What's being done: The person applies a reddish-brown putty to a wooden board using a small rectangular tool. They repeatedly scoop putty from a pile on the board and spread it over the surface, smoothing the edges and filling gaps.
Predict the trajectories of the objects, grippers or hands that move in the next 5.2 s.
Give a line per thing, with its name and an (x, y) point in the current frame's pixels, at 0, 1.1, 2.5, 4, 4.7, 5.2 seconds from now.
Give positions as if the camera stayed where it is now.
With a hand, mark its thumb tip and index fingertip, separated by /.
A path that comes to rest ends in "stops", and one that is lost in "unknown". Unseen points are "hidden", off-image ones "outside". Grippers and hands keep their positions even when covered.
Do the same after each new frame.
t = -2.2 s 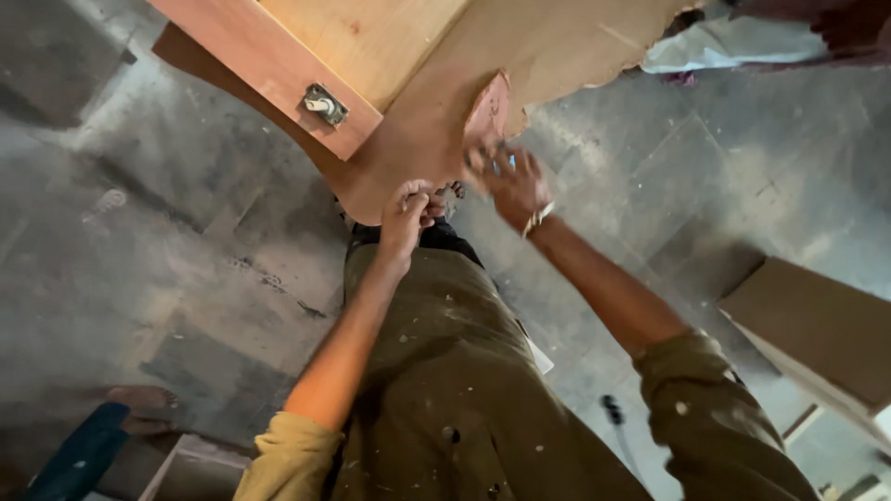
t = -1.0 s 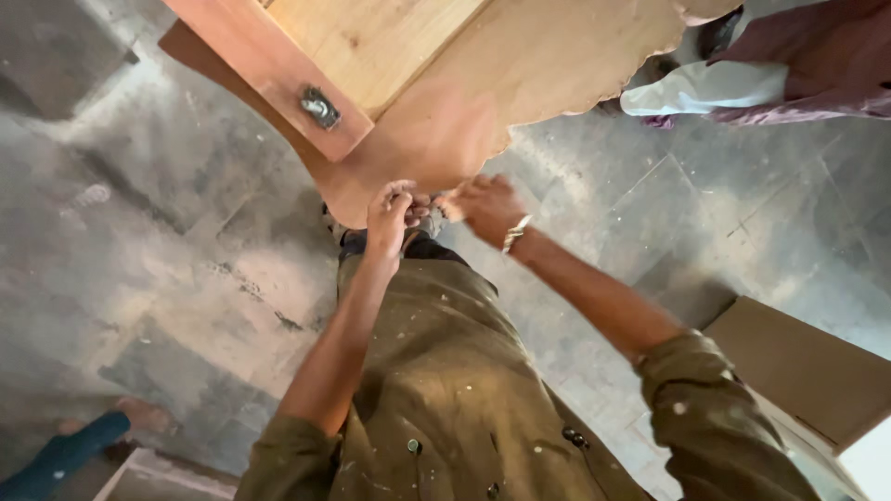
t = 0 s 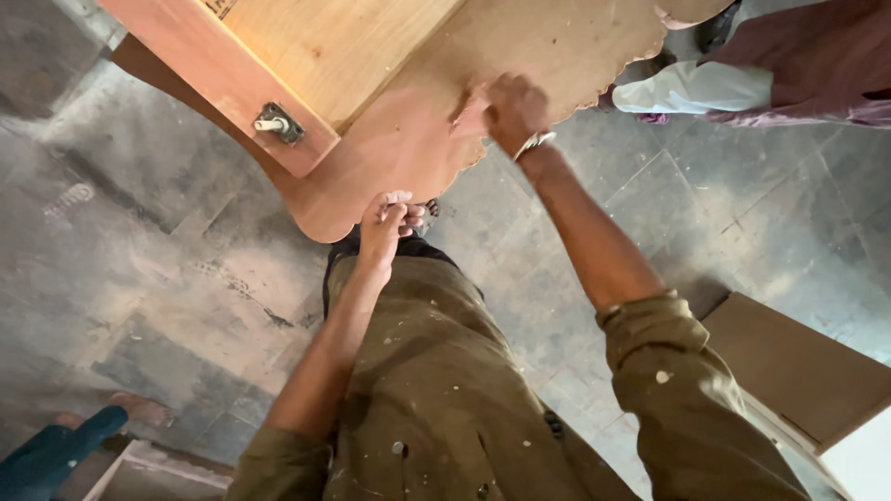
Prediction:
small rectangular putty scraper: (473, 111) (527, 102) outside outside (555, 78) (531, 93)
left hand: (402, 205)/(409, 198) (407, 196)/(416, 189) (420, 76)/(406, 21) (417, 77)/(375, 11) (462, 88)/(464, 38) (454, 84)/(452, 44)
right hand: (490, 111)/(487, 94) (561, 87)/(567, 72) outside outside (546, 128)/(529, 107) (550, 95)/(552, 79)

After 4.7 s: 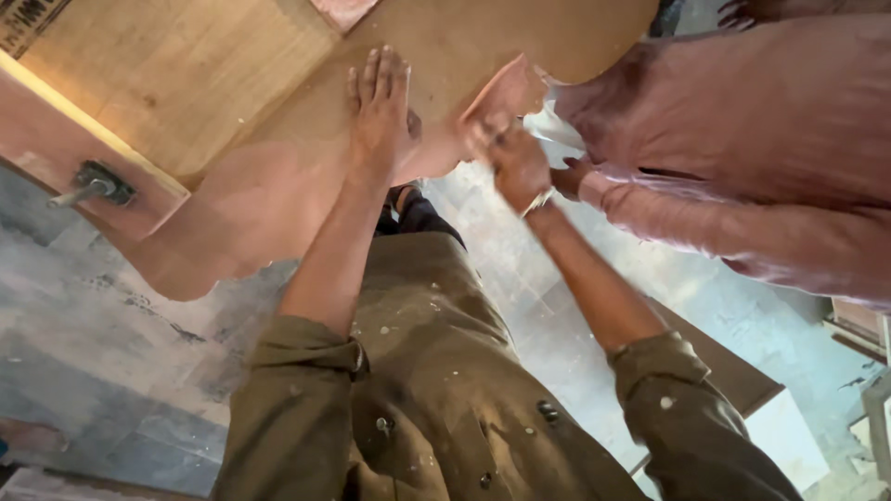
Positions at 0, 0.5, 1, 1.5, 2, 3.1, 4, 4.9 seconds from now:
small rectangular putty scraper: (501, 100) (476, 113) (465, 89) (510, 57) (461, 94) (458, 98) (513, 105) (491, 117)
left hand: (405, 113)/(401, 62) (395, 111)/(389, 67) (388, 115)/(380, 74) (384, 119)/(360, 75) (390, 114)/(363, 68) (397, 118)/(374, 78) (415, 107)/(416, 57) (414, 88)/(404, 38)
right hand: (497, 151)/(478, 132) (497, 114)/(497, 98) (481, 105)/(465, 86) (543, 68)/(515, 42) (489, 157)/(466, 139) (453, 143)/(436, 129) (544, 97)/(541, 73) (504, 129)/(506, 126)

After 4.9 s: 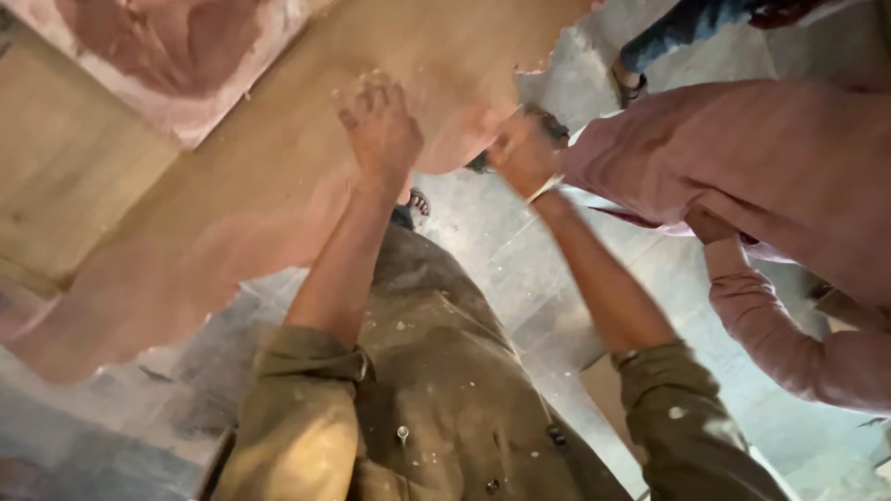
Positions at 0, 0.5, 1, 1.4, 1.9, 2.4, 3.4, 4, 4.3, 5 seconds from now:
small rectangular putty scraper: (480, 136) (480, 142) (454, 114) (432, 121) (421, 151) (360, 91) (320, 92) (385, 105) (439, 75) (399, 76)
left hand: (407, 125)/(391, 83) (420, 145)/(432, 114) (403, 152)/(390, 111) (391, 148)/(371, 138) (369, 157)/(360, 129) (343, 181)/(326, 162) (325, 171)/(281, 154) (346, 160)/(304, 139) (365, 122)/(334, 87) (527, 75)/(507, 2)
right hand: (494, 144)/(496, 141) (461, 184)/(447, 163) (474, 106)/(457, 81) (445, 123)/(431, 119) (432, 157)/(412, 154) (381, 123)/(365, 110) (341, 110)/(313, 94) (387, 104)/(381, 106) (455, 77)/(450, 69) (452, 92)/(433, 70)

